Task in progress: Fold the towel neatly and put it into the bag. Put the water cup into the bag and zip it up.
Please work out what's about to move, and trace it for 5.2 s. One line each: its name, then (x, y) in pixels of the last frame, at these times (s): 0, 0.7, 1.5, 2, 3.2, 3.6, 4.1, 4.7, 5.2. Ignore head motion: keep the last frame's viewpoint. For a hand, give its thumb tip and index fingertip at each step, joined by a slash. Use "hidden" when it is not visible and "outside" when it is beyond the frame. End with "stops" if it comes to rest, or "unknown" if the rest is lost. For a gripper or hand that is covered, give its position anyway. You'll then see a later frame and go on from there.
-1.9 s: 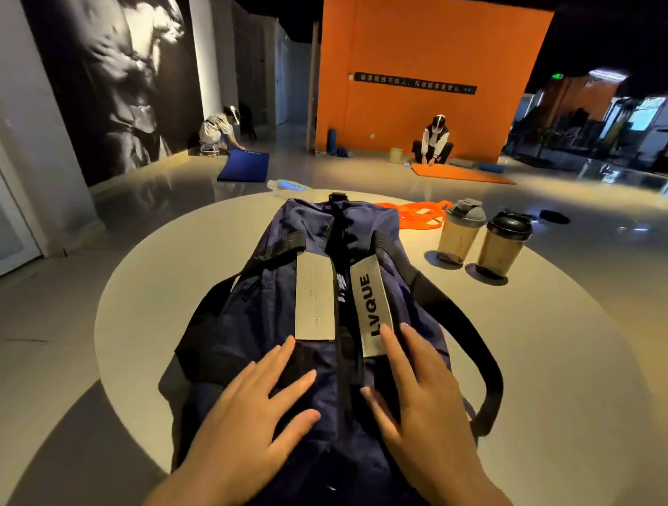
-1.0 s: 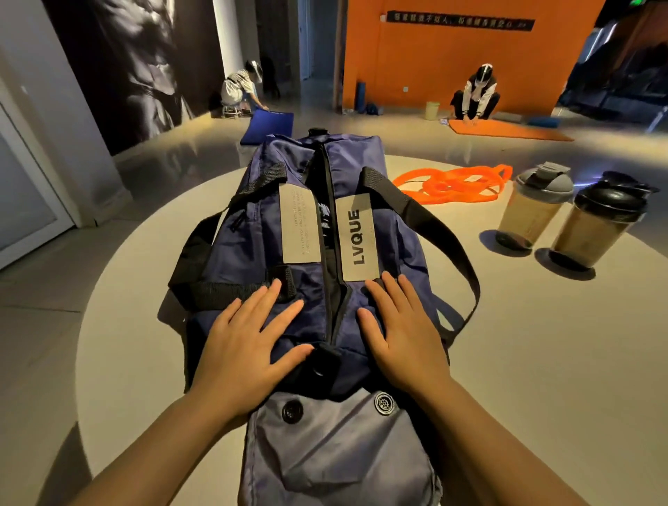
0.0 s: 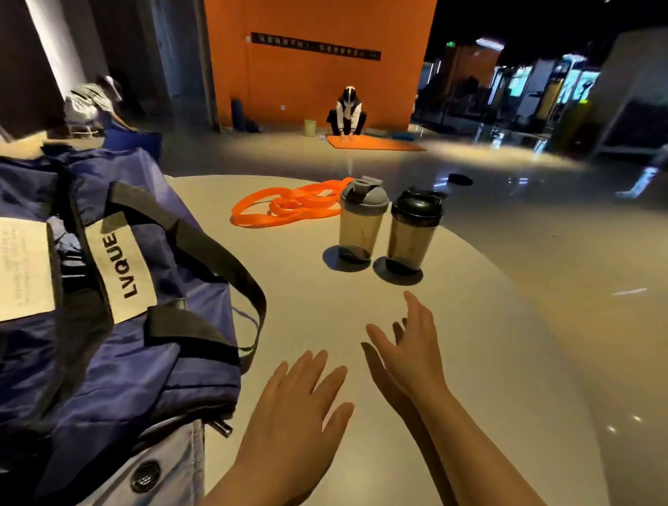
navy duffel bag: (89, 318) (89, 318) (89, 318) (89, 318) (177, 347) (161, 361) (163, 360) (134, 320) (134, 320)
shaker cup with black lid: (412, 232) (416, 231) (398, 436) outside outside hidden hidden hidden hidden
left hand: (352, 387)/(346, 347) (348, 412)/(343, 396) outside/(319, 486) (106, 482)/(136, 406) (336, 356)/(337, 317) (354, 454)/(351, 391) outside/(323, 436) (285, 309)/(282, 281) (305, 331)/(298, 319)
right hand: (367, 321)/(404, 288) (397, 260)/(429, 246) (365, 498)/(417, 413) outside/(378, 362) outside/(385, 476) outside/(355, 431) outside/(420, 466) (364, 299)/(380, 263) (339, 212)/(363, 180)

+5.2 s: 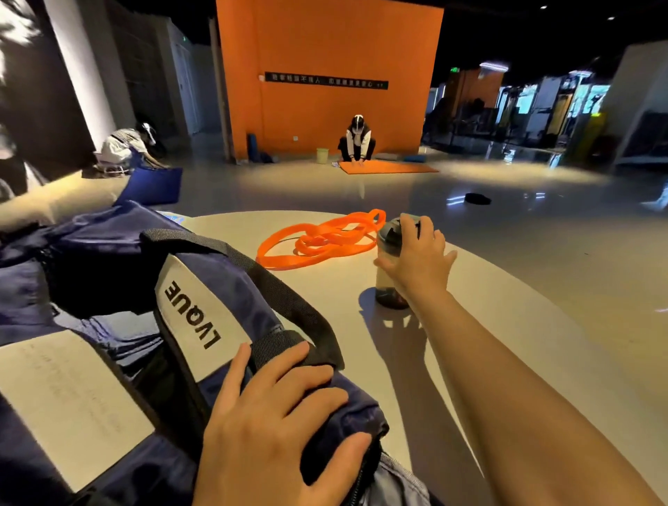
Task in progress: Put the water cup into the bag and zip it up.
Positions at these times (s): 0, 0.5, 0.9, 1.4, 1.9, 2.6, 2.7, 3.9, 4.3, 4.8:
navy duffel bag: (157, 376) (157, 376) (157, 376) (175, 366) (181, 360) (159, 394) (156, 394) (133, 448) (211, 463) (217, 467)
shaker cup with gray lid: (395, 263) (399, 283) (501, 388) outside outside outside outside hidden hidden hidden
left hand: (370, 436)/(354, 411) (361, 426)/(349, 398) (350, 490)/(337, 395) outside outside unknown
right hand: (376, 253)/(401, 217) (387, 270)/(407, 234) (489, 382)/(525, 319) outside outside outside outside outside outside outside

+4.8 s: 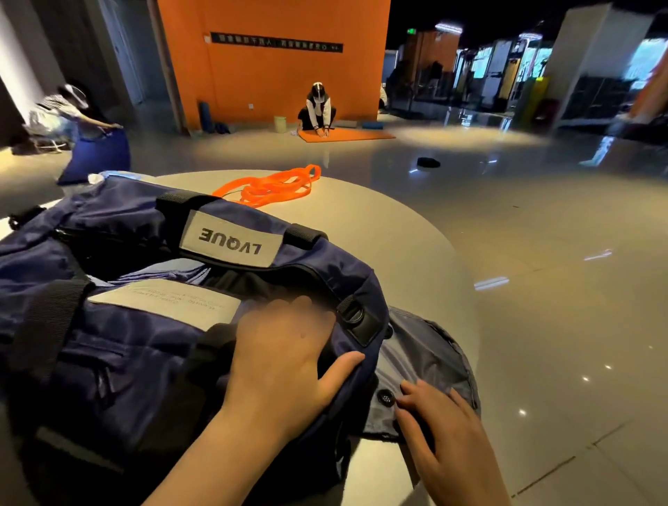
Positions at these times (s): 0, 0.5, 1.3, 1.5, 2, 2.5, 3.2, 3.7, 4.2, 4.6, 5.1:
navy duffel bag: (188, 334) (207, 323) (213, 318) (215, 320) (176, 357) (206, 352) (197, 352) (182, 341) (176, 349) (170, 356) (176, 353)
left hand: (349, 352)/(319, 329) (373, 308)/(331, 300) (105, 265)/(107, 253) (66, 309)/(43, 273) outside outside outside outside (150, 348)/(142, 284) (180, 341)/(168, 273) (223, 379)/(225, 288)
right hand: (399, 403)/(390, 405) (412, 328)/(400, 340) (239, 303)/(234, 273) (122, 349)/(143, 316) (41, 326)/(65, 317) (36, 346)/(55, 340) (163, 299)/(151, 283) (179, 265)/(191, 265) (198, 273)/(204, 256) (242, 281)/(253, 262) (346, 248)/(360, 210)

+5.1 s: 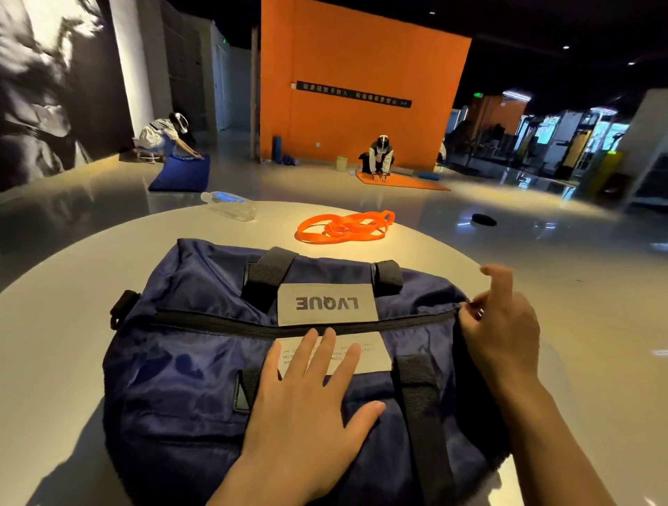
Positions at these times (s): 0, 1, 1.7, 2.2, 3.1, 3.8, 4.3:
navy duffel bag: (313, 370) (267, 345) (281, 322) (275, 320) (266, 339) (264, 328) (258, 316)
left hand: (388, 406)/(367, 322) (308, 366)/(307, 310) (284, 347)/(295, 323) (339, 381)/(335, 347) (314, 369)/(314, 350) (280, 306)/(279, 289) (233, 305)/(236, 284)
right hand: (458, 304)/(478, 272) (371, 352)/(384, 310) (300, 419)/(319, 329) outside/(405, 441) (366, 385)/(362, 381) (394, 395)/(389, 370) (346, 406)/(335, 430)

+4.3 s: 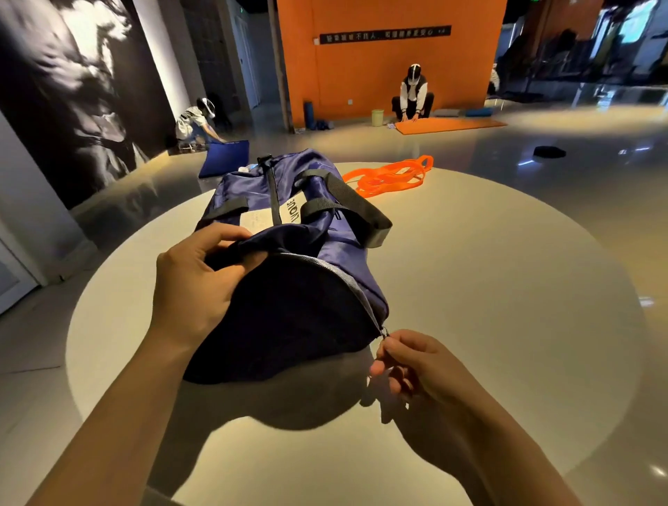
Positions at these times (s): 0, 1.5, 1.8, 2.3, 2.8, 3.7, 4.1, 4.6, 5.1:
navy duffel bag: (287, 261) (278, 275) (275, 276) (275, 281) (264, 286) (272, 289) (261, 293) (254, 294) (249, 277)
left hand: (261, 251)/(260, 231) (285, 319)/(300, 296) (329, 315)/(339, 281) (310, 253)/(322, 244) (326, 279)/(339, 265) (291, 350)/(288, 348) (277, 364)/(277, 361) (248, 386)/(229, 382) (213, 355)/(211, 343)
right hand: (382, 338)/(373, 360) (404, 328)/(386, 351) (406, 332)/(393, 356) (394, 314)/(383, 339) (369, 311)/(361, 344) (367, 326)/(363, 317) (340, 335)/(342, 320) (330, 344)/(333, 313) (262, 271)/(273, 265)

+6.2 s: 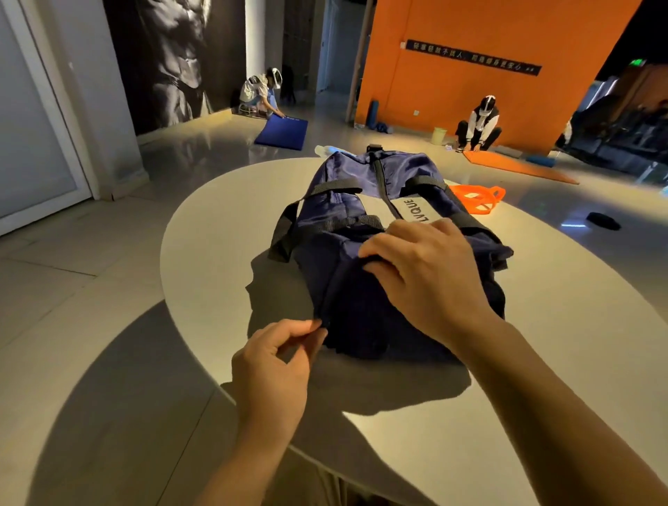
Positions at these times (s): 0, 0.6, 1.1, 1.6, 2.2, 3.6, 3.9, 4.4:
navy duffel bag: (386, 250) (418, 241) (446, 262) (442, 268) (477, 279) (450, 240) (466, 203) (451, 226)
left hand: (315, 336)/(318, 327) (357, 348)/(361, 345) (428, 330)/(430, 287) (408, 347)/(404, 332) (429, 306)/(450, 295) (442, 190)/(435, 180) (432, 193)/(435, 187) (428, 209)/(425, 212)
right hand: (368, 258)/(364, 256) (431, 204)/(419, 199) (471, 350)/(458, 328) (468, 362)/(474, 350) (531, 344)/(510, 321) (530, 205)/(536, 202) (527, 198)/(551, 167) (511, 219)/(509, 215)

